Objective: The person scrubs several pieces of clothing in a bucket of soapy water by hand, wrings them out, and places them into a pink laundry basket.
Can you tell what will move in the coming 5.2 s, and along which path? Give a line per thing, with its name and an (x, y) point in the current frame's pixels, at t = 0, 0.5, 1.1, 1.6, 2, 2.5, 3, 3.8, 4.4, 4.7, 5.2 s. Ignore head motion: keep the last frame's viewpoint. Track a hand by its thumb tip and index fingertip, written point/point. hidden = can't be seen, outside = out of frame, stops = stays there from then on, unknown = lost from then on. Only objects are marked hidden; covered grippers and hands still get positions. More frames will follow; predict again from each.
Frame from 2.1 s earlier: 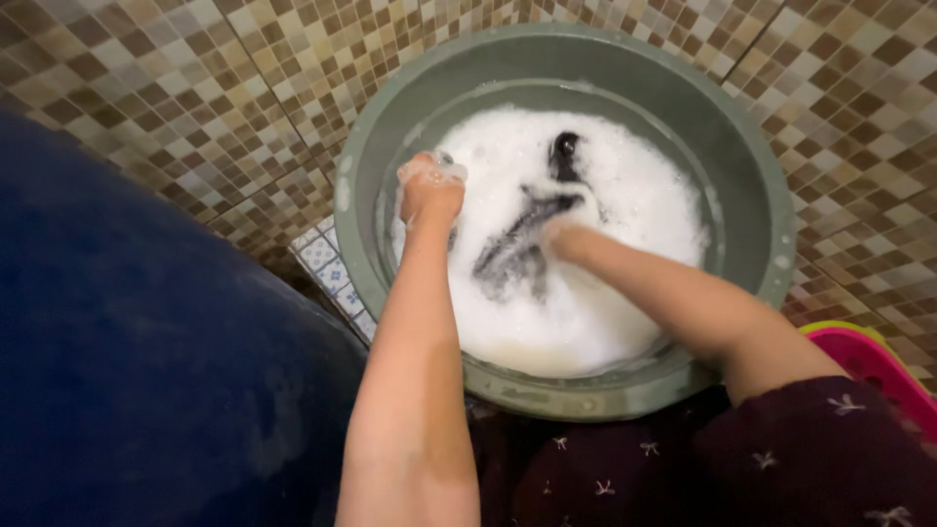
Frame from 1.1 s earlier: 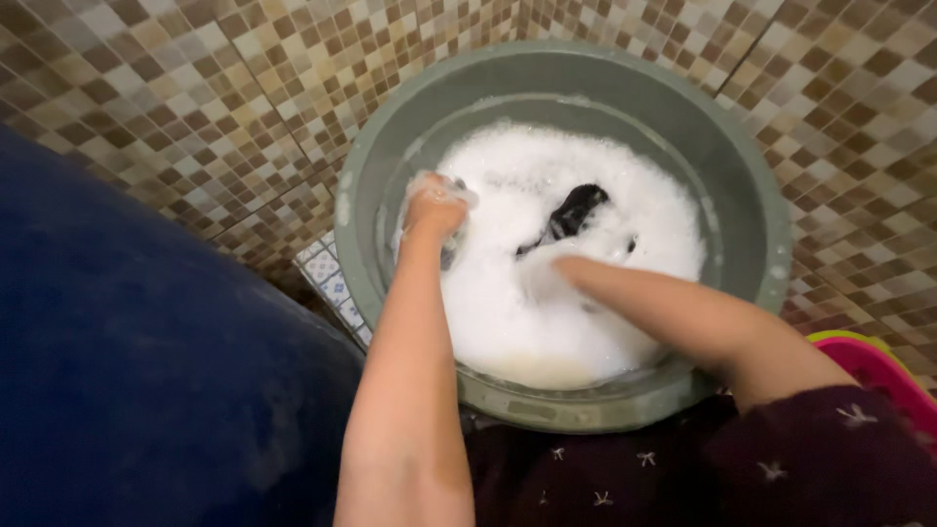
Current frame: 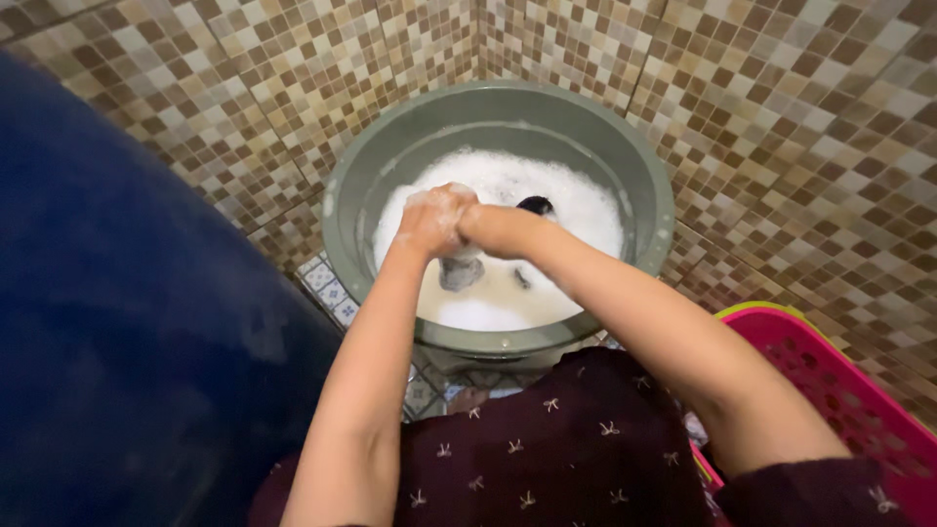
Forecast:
grey and white sock with lettering: (461, 261) (466, 237) (481, 217) (474, 227) (489, 222) (498, 227) (511, 232) (499, 230) (500, 219) (460, 213) (459, 210)
left hand: (471, 238)/(472, 219) (478, 244)/(469, 222) (474, 198)/(487, 187) (451, 195)/(459, 210) (487, 198)/(497, 215) (506, 198)/(513, 213) (520, 198)/(526, 213) (511, 194)/(516, 208) (506, 195)/(502, 212) (475, 184)/(487, 194) (456, 172)/(469, 187)
right hand: (466, 238)/(463, 241) (450, 276)/(436, 254) (488, 222)/(483, 214) (468, 208)/(466, 203) (490, 190)/(495, 192) (502, 197)/(511, 207) (505, 193)/(515, 207) (502, 169)/(508, 188) (515, 160)/(516, 157) (431, 254)/(442, 249) (447, 246)/(468, 264)

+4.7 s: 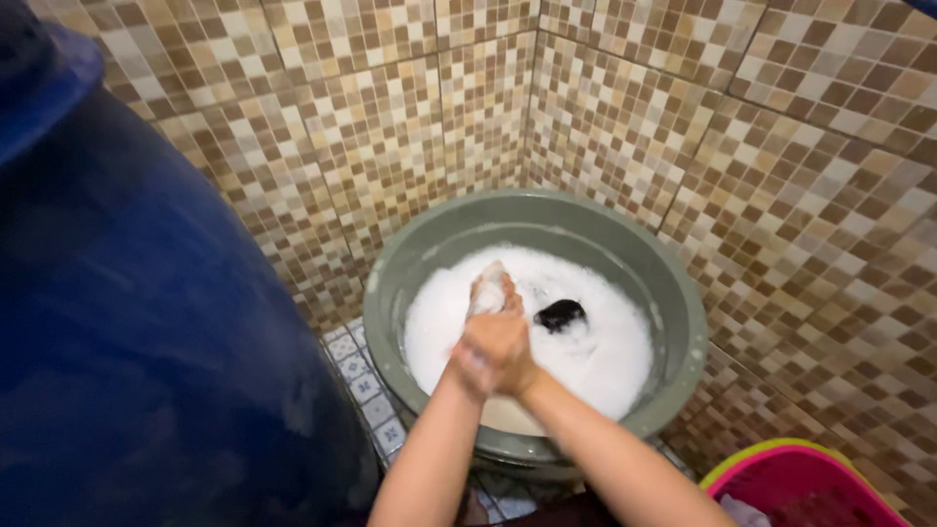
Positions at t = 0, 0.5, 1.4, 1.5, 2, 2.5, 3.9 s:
grey and white sock with lettering: (490, 300) (491, 297) (537, 286) (539, 282) (528, 290) (532, 295) (515, 341)
left hand: (505, 273)/(515, 284) (490, 262)/(501, 277) (482, 255)/(498, 259) (483, 254)/(495, 248) (526, 288)/(540, 257) (516, 271)/(517, 258) (503, 260)/(517, 271)
right hand: (463, 337)/(473, 333) (478, 331)/(496, 350) (609, 242)/(587, 274) (599, 248)/(584, 271) (554, 283)/(555, 251) (565, 278)/(562, 259) (523, 262)/(527, 287)

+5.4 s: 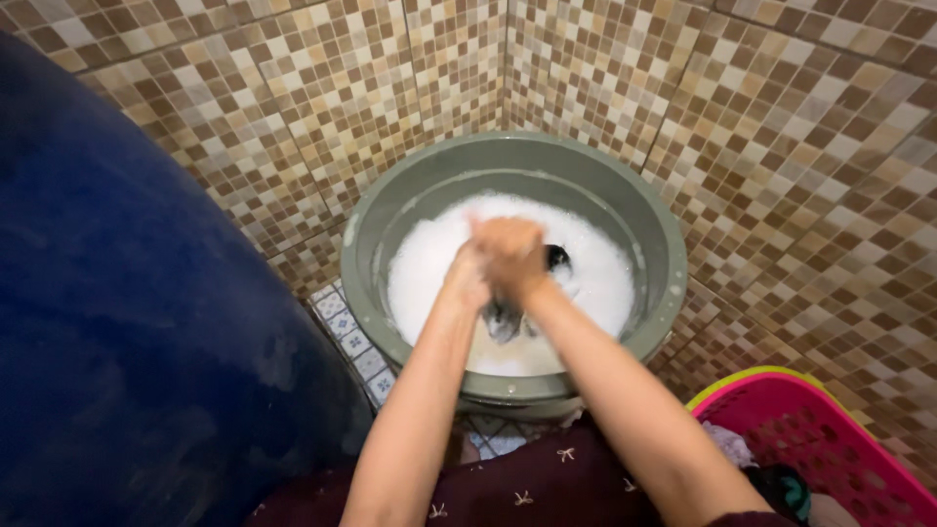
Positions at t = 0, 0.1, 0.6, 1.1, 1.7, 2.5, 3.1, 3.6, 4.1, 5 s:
grey and white sock with lettering: (502, 307) (509, 287) (491, 298) (498, 306) (471, 274) (514, 294) (526, 296) (527, 265) (494, 246) (481, 215)
left hand: (488, 221)/(502, 229) (509, 224)/(524, 228) (497, 236)/(504, 239) (485, 217)/(493, 232) (475, 215)/(487, 222) (516, 223)/(530, 237) (525, 227)/(536, 243) (501, 206)/(516, 219) (457, 211)/(458, 201) (484, 241)/(466, 221)
right hand: (474, 223)/(489, 239) (513, 193)/(516, 220) (475, 217)/(491, 239) (476, 215)/(485, 245) (446, 247)/(458, 254) (518, 204)/(521, 219) (540, 191)/(544, 221) (578, 176)/(567, 219) (508, 205)/(513, 208) (494, 205)/(477, 200)

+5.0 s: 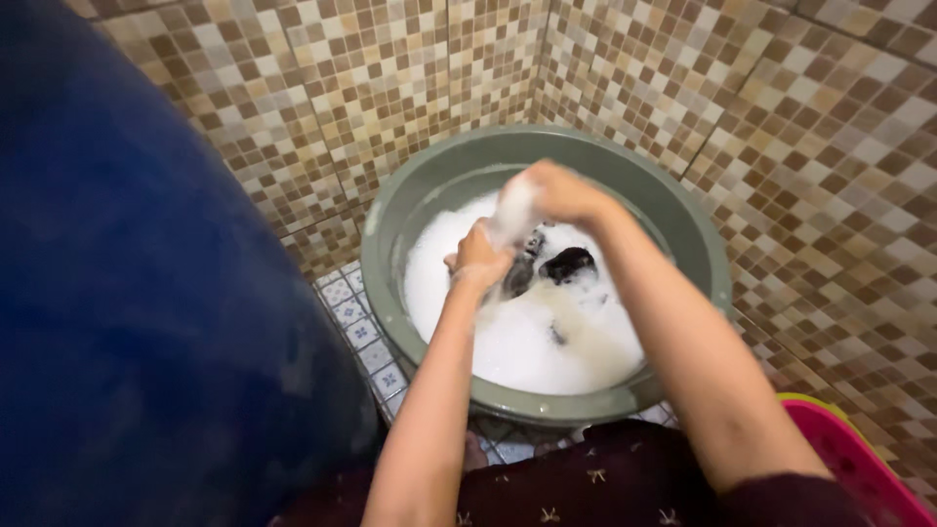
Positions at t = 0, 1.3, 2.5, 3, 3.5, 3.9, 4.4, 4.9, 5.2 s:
grey and white sock with lettering: (512, 220) (568, 221) (535, 235) (582, 289) (740, 333) (841, 470) (842, 457) (856, 455) (860, 463)
left hand: (513, 247)/(495, 224) (566, 265)/(571, 186) (538, 255)/(549, 235) (572, 298)/(580, 273) (738, 310)/(745, 291) (873, 504)/(870, 468) (900, 510)/(912, 450) (901, 491)/(896, 453) (891, 427)/(889, 415)
right hand: (527, 210)/(509, 204) (569, 208)/(563, 200) (553, 253)/(559, 257) (588, 318)/(590, 309) (825, 348)/(799, 318) (924, 490)/(912, 489) outside outside outside

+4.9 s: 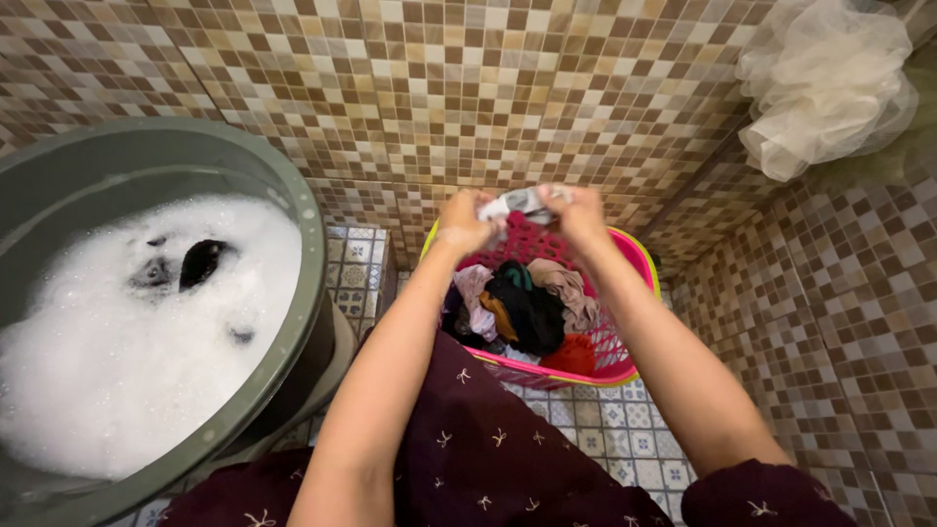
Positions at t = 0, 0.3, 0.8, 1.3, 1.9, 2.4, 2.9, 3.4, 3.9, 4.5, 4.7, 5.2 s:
grey and white sock with lettering: (520, 205) (523, 208) (521, 212) (541, 204) (494, 271) stops
black garment: (201, 263) (201, 263) (201, 263) (201, 263) (201, 263) (201, 263) (192, 260) (78, 269) outside (75, 323) (101, 333) (84, 297)
left hand: (506, 223)/(494, 200) (472, 189)/(470, 181) (466, 188)/(462, 179) (469, 205)/(491, 198) (480, 195)/(490, 187) (134, 199)/(130, 188) (70, 328)/(58, 314) (50, 261)/(32, 242) outside outside outside outside
right hand: (537, 197)/(534, 208) (574, 181)/(568, 189) (575, 190)/(573, 213) (593, 229)/(593, 208) (587, 210)/(576, 186) (231, 202)/(220, 200) (207, 303)/(198, 286) outside (183, 303)/(159, 286) (97, 133)/(79, 140) (151, 169)/(127, 176) (172, 162)/(175, 157)

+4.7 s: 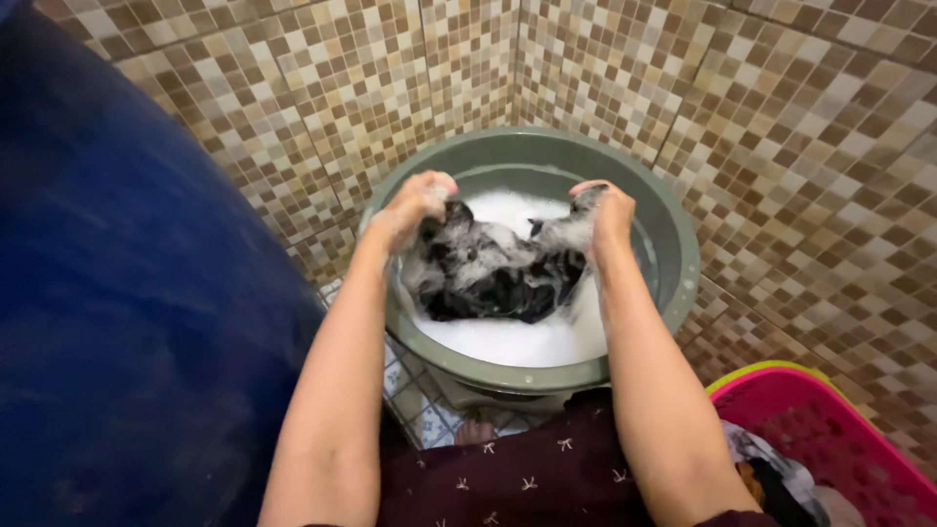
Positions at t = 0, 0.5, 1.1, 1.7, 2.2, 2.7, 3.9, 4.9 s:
black garment: (498, 271) (503, 243) (521, 224) (494, 233) (517, 246) (508, 261) (509, 266) (539, 258)
left hand: (441, 198)/(447, 186) (425, 168)/(392, 163) (435, 114)/(415, 115) (452, 93)/(467, 105) (468, 168)/(466, 165) (483, 173)/(482, 180) (485, 189)/(497, 180) (528, 229)/(522, 199)
right hand: (596, 194)/(580, 190) (611, 197)/(618, 196) (659, 183)/(653, 179) (522, 242)/(518, 232) (584, 178)/(575, 159) (584, 187)/(586, 171) (527, 275)/(523, 263) (533, 202)/(534, 195)

